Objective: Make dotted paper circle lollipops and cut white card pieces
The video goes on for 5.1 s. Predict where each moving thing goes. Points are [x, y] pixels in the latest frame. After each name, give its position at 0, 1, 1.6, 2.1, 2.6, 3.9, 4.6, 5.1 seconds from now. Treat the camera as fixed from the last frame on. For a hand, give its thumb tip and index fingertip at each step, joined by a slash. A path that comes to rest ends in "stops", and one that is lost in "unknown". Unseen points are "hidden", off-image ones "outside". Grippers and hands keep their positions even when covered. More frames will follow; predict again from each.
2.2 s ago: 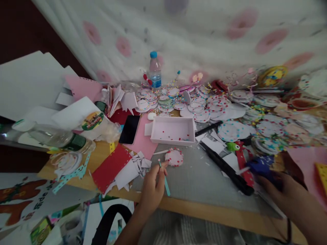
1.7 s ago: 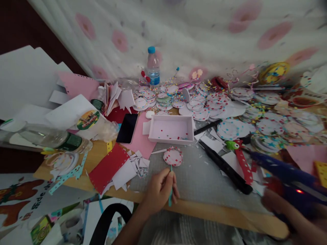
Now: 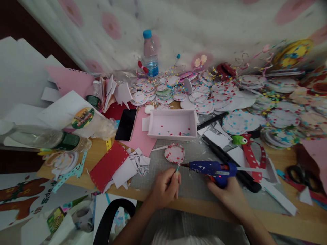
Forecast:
blue hot glue gun: [214, 169] [213, 171] [294, 185] [276, 166] [289, 167] stops
teal tweezers: [177, 171] [177, 172] [168, 213] [163, 210] [178, 191] [213, 168] [211, 170] [209, 168]
left hand: [178, 172]/[178, 185] [178, 173]/[178, 185] [170, 193]/[173, 200] [160, 185]/[167, 192] [177, 166]/[180, 178] [176, 160]/[177, 153] [178, 159]/[176, 157] [178, 160]/[176, 158]
right hand: [206, 178]/[210, 180] [207, 180]/[210, 182] [270, 188]/[268, 183] [271, 172]/[280, 169] unknown

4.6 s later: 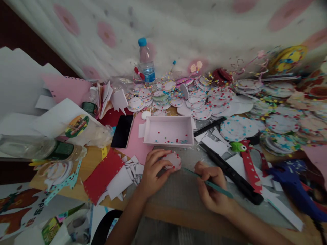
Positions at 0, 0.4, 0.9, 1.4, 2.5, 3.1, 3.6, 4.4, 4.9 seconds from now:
teal tweezers: [209, 183] [207, 181] [205, 180] [205, 178] [233, 160] hidden hidden [202, 152] [196, 149]
pale pink rectangular box: [169, 131] [169, 131] [169, 131] [169, 131] [168, 137] [169, 138] [168, 136] [168, 133] [168, 133]
left hand: [174, 169]/[173, 166] [175, 170]/[173, 168] [175, 170]/[173, 169] [174, 170]/[172, 170] [163, 166]/[163, 156] [162, 165]/[163, 157] [163, 165]/[164, 154] [160, 162]/[166, 157] [162, 161]/[167, 156]
right hand: [201, 177]/[204, 183] [200, 176]/[202, 181] [198, 175]/[201, 180] [197, 174]/[200, 178] [215, 154]/[220, 152] unknown

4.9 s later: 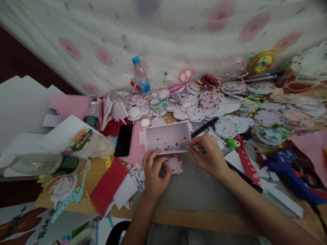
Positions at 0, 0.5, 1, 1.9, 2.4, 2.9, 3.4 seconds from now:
teal tweezers: [194, 149] [190, 146] [201, 147] [221, 196] [219, 196] [221, 194] [222, 195]
left hand: [165, 165]/[169, 159] [166, 166]/[168, 160] [163, 162]/[167, 155] [175, 188]/[181, 192] [178, 188]/[181, 193] [177, 185]/[181, 187] [180, 187]/[181, 191]
right hand: [189, 146]/[190, 145] [186, 144]/[187, 144] [194, 146]/[209, 148] [212, 196]/[241, 203] [211, 195]/[240, 203] [213, 195]/[238, 197] [213, 195]/[238, 198]

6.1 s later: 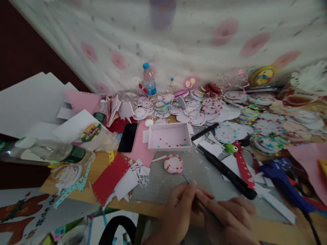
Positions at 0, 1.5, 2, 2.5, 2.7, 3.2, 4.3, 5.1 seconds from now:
blue hot glue gun: [281, 175] [278, 173] [262, 173] [240, 175] [229, 175] [213, 171] [212, 169] [220, 173]
teal tweezers: [200, 201] [170, 203] [173, 207] [177, 210] [180, 215] [183, 224] [185, 222] [171, 196]
left hand: [193, 180]/[207, 201] [168, 180]/[172, 203] [173, 183]/[176, 207] [179, 186]/[180, 212] [186, 190]/[181, 221] [194, 198]/[184, 230] [194, 197]/[186, 227] [174, 175]/[174, 199]
right hand: [202, 205]/[208, 212] [266, 182]/[294, 187] unknown

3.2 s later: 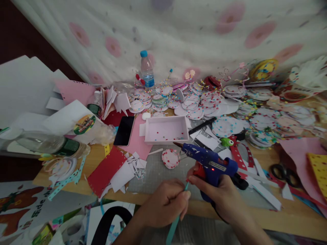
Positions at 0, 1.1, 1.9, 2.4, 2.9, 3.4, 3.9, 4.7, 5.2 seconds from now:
blue hot glue gun: [211, 163] [210, 162] [217, 166] [205, 169] [202, 171] [201, 171] [202, 171] [204, 172] [228, 169]
teal tweezers: [178, 214] [180, 212] [167, 187] stops
left hand: [189, 190]/[179, 219] [189, 188]/[180, 216] [170, 168]/[170, 190] [171, 168]/[169, 189] [171, 169]/[169, 190] [171, 169]/[169, 190] [171, 170]/[169, 190] [171, 169]/[168, 190] [168, 168]/[169, 190]
right hand: [189, 176]/[191, 176] [189, 173]/[190, 175] [201, 172]/[202, 176] [194, 175]/[200, 180] [192, 176]/[196, 179] [193, 176]/[195, 177] [192, 176]/[194, 178] [194, 176]/[196, 181] unknown

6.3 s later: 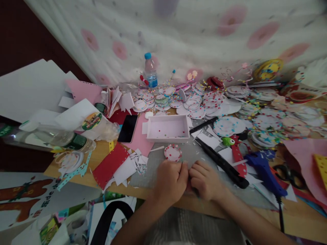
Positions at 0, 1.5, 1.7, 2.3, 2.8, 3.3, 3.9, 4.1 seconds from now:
teal tweezers: [191, 181] [198, 171] [198, 172] [197, 173] [205, 163] [204, 154] [198, 154] [198, 154]
left hand: [187, 162]/[184, 180] [174, 160]/[176, 147] [175, 160]/[175, 147] [174, 159]/[175, 147] [173, 161]/[175, 146] [169, 158]/[175, 146] stops
right hand: [190, 176]/[195, 190] [191, 167]/[199, 169] [191, 167]/[198, 170] [190, 170]/[196, 171] [202, 160]/[200, 157] [193, 155]/[188, 152] [189, 157]/[187, 155] [188, 157]/[186, 156]

